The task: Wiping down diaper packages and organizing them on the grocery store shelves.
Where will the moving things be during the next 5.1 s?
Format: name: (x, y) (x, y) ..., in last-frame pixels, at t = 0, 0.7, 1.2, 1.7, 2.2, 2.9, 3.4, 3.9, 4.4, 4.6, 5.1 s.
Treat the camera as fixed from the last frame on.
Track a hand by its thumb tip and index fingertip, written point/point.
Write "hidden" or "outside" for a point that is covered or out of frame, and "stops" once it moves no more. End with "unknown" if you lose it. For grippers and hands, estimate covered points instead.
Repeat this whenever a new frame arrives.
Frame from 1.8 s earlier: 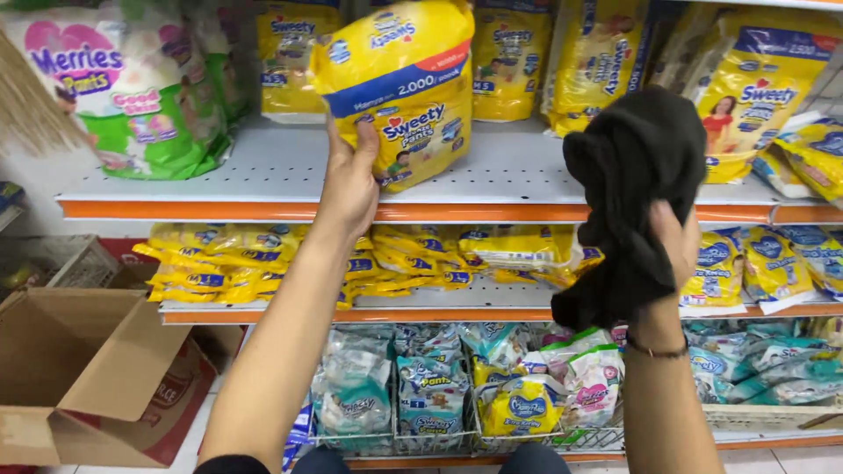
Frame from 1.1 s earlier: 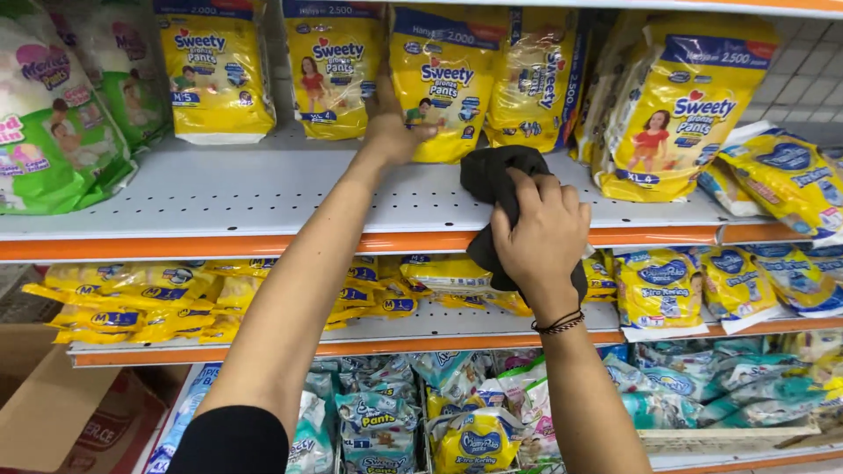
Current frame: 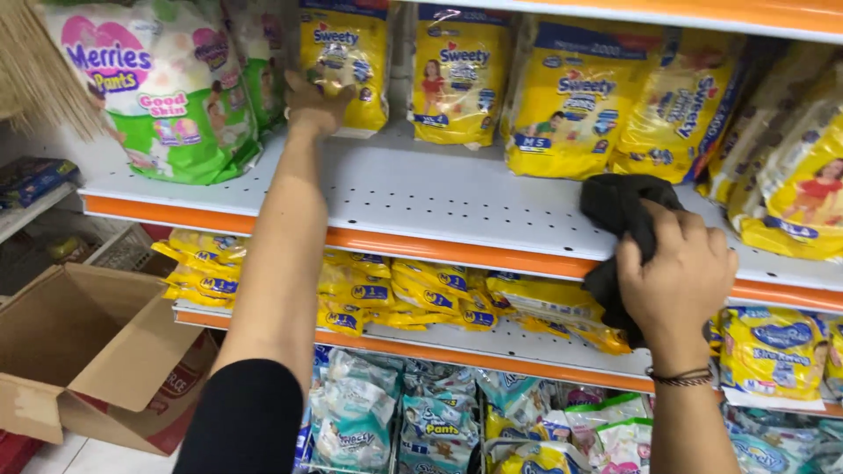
black cloth: (622, 230) (619, 229) (563, 231) (474, 233) (435, 360) (543, 353) (531, 398) (671, 251) (671, 255) (675, 256) (667, 250)
yellow Sweety diaper pack: (345, 66) (363, 79) (351, 168) (409, 315) (405, 295) (434, 336) (415, 204) (562, 121) (582, 123) (584, 125) (590, 145)
left hand: (353, 90)/(287, 68) (368, 89)/(306, 79) (336, 207)/(315, 177) (416, 368)/(379, 297) (388, 367)/(364, 310) (380, 360)/(404, 330) (392, 263)/(384, 224) (533, 153)/(499, 107) (552, 151)/(510, 118) (557, 150)/(515, 123) (564, 153)/(505, 116)
right hand: (631, 242)/(646, 216) (632, 237)/(646, 216) (554, 306)/(580, 261) (507, 255)/(520, 190) (453, 402)/(464, 370) (525, 376)/(467, 331) (531, 400)/(533, 370) (679, 268)/(707, 228) (675, 271)/(704, 230) (675, 275)/(705, 233) (666, 273)/(694, 233)

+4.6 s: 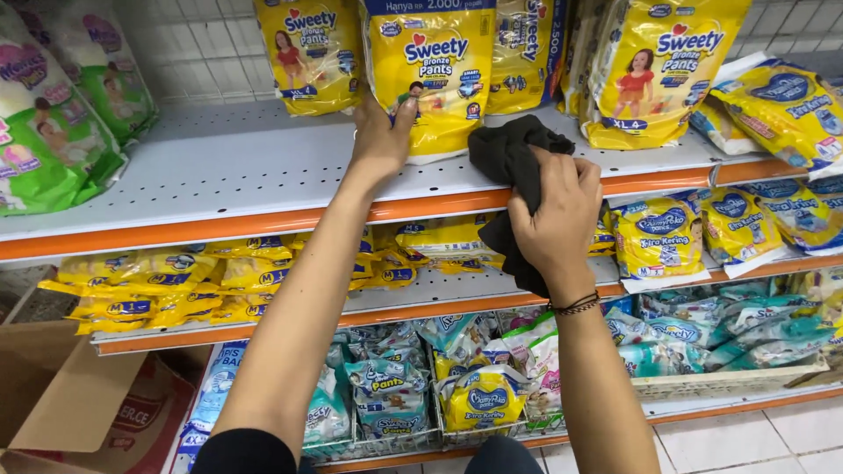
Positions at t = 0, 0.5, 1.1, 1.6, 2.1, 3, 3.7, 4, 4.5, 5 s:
black cloth: (514, 178) (509, 174) (515, 176) (523, 238) (187, 237) (152, 294) (241, 457) outside (75, 428) (192, 358)
yellow Sweety diaper pack: (429, 72) (431, 91) (402, 99) stops
large green and white Merries diaper pack: (46, 121) (46, 121) (46, 121) (88, 119) (111, 110) (168, 133) (243, 365) (286, 391) (330, 355) (256, 405)
left hand: (413, 103)/(372, 85) (410, 104)/(352, 80) (229, 158)/(149, 106) (37, 190)/outside (35, 181)/outside (46, 266)/outside outside outside outside/(85, 416) outside/(82, 418)
right hand: (518, 195)/(531, 150) (514, 195)/(526, 152) (540, 195)/(541, 163) (517, 186)/(496, 160) (194, 237)/(173, 199) (142, 260)/(125, 226) (258, 352)/(259, 332) (285, 374)/(284, 357) outside/(61, 427) (201, 381)/(217, 345)

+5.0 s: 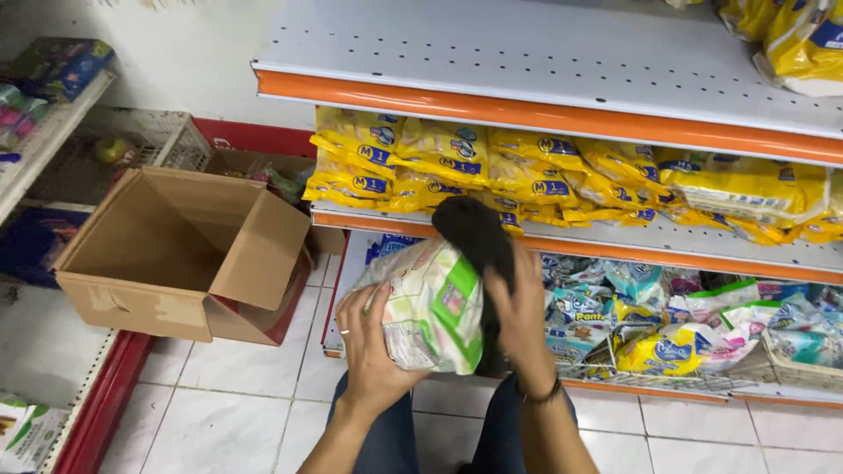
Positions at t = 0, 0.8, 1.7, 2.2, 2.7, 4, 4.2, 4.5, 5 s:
black cloth: (477, 250) (514, 259) (547, 264) (492, 310) (533, 299) (533, 299) (496, 288) (496, 310) (494, 284)
large green and white Merries diaper pack: (424, 305) (428, 311) (426, 312) (413, 316) (416, 304) (416, 312) (408, 314) (414, 315) (415, 313)
left hand: (449, 358)/(382, 288) (430, 366)/(351, 292) (423, 357)/(359, 297) (417, 345)/(361, 292) (415, 346)/(357, 293) (412, 348)/(363, 300) (417, 351)/(368, 302) (425, 354)/(373, 293) (422, 357)/(369, 295)
right hand: (491, 274)/(504, 242) (541, 285)/(547, 254) (553, 259)/(569, 240) (486, 364)/(496, 328) (539, 316)/(555, 277) (538, 311)/(556, 266) (493, 301)/(500, 271) (489, 344)/(510, 310) (501, 309)/(514, 274)

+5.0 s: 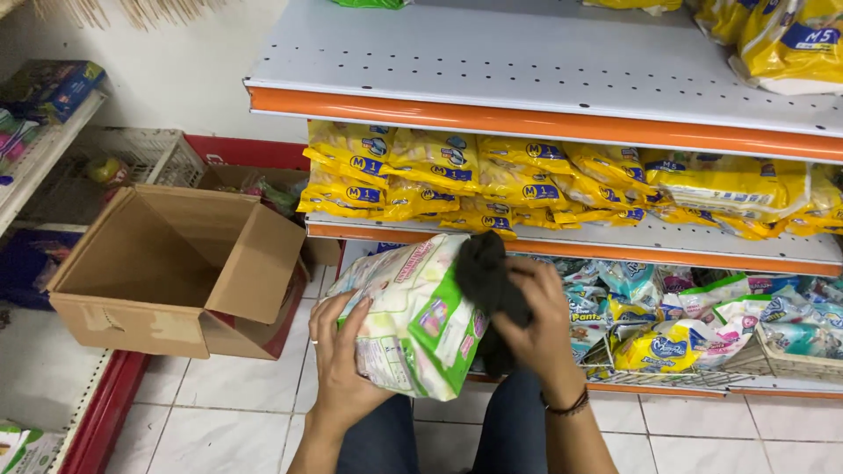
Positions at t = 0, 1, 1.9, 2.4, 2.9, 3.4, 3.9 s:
black cloth: (490, 287) (443, 273) (473, 258) (506, 322) (459, 366) (566, 329) (576, 329)
large green and white Merries diaper pack: (411, 316) (383, 307) (397, 336) (404, 351) (301, 269) (317, 83) outside
left hand: (419, 361)/(366, 299) (407, 327)/(363, 275) (365, 363)/(383, 326) (334, 351)/(364, 321) (274, 335)/(290, 287) (339, 178)/(337, 139) outside
right hand: (498, 311)/(509, 276) (436, 313)/(444, 269) (485, 301)/(474, 258) (485, 334)/(481, 310) (485, 354)/(468, 344) (588, 351)/(577, 333) (595, 355)/(603, 342)

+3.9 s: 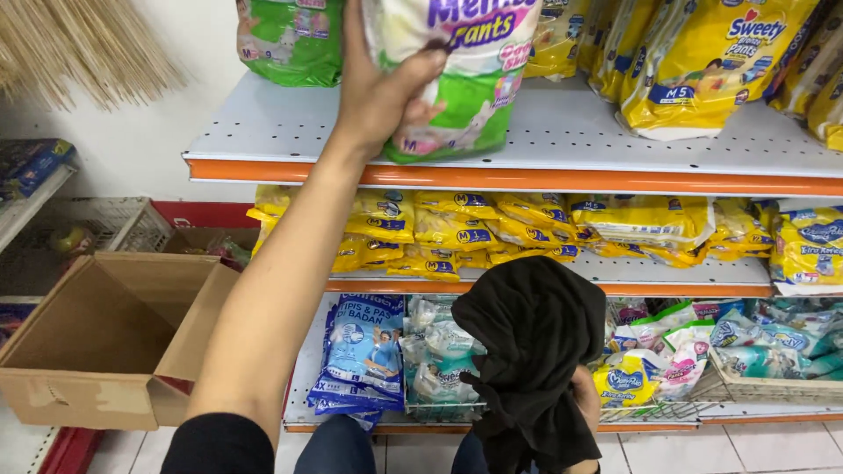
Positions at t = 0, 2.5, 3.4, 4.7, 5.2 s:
black cloth: (529, 355) (545, 330) hidden (246, 297) (228, 293)
large green and white Merries diaper pack: (450, 66) (480, 65) stops
small green and white Merries diaper pack: (290, 39) (264, 56) (119, 173) (228, 342) (215, 355)
left hand: (431, 63)/outside (239, 149)/(138, 48) (165, 247)/(12, 186) (248, 391)/(187, 360) (256, 397)/(160, 372)
right hand: (549, 380)/(556, 367) (569, 379)/(573, 360) unknown

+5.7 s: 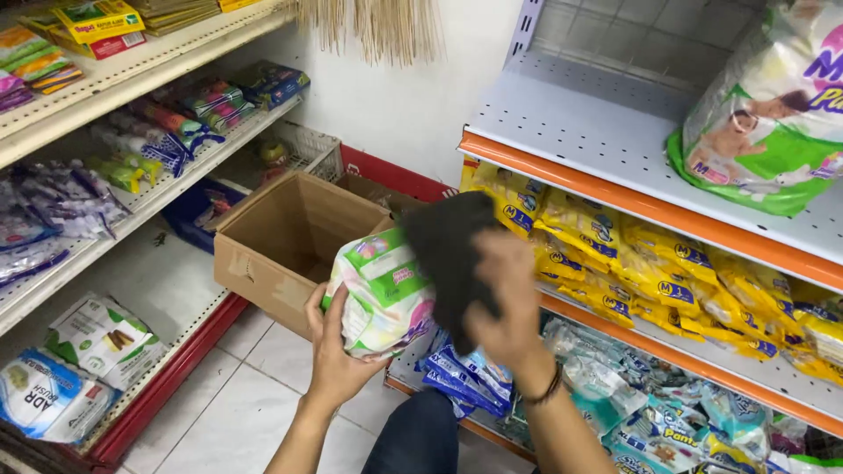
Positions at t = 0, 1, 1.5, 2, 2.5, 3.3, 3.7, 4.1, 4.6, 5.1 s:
black cloth: (450, 257) (447, 268) (485, 308) (407, 387) (463, 295) (445, 296) (427, 306) (413, 355) (437, 264) (395, 346)
small green and white Merries diaper pack: (382, 292) (390, 313) (372, 316) (344, 290) (394, 333) (377, 346) (349, 283) (325, 285) (349, 309) (446, 272)
left hand: (400, 349)/(346, 283) (388, 366)/(351, 285) (355, 350)/(349, 299) (312, 334)/(331, 296) (364, 327)/(357, 287) (348, 375)/(367, 324) (324, 323)/(358, 295) (292, 306)/(323, 270) (314, 347)/(336, 296) (356, 395)/(364, 292)
right hand: (476, 294)/(479, 260) (453, 290)/(450, 236) (507, 291)/(490, 259) (426, 412)/(424, 382) (466, 310)/(470, 271) (446, 277)/(441, 247) (406, 359)/(422, 323) (432, 388)/(433, 360) (448, 302)/(439, 278) (462, 400)/(449, 344)

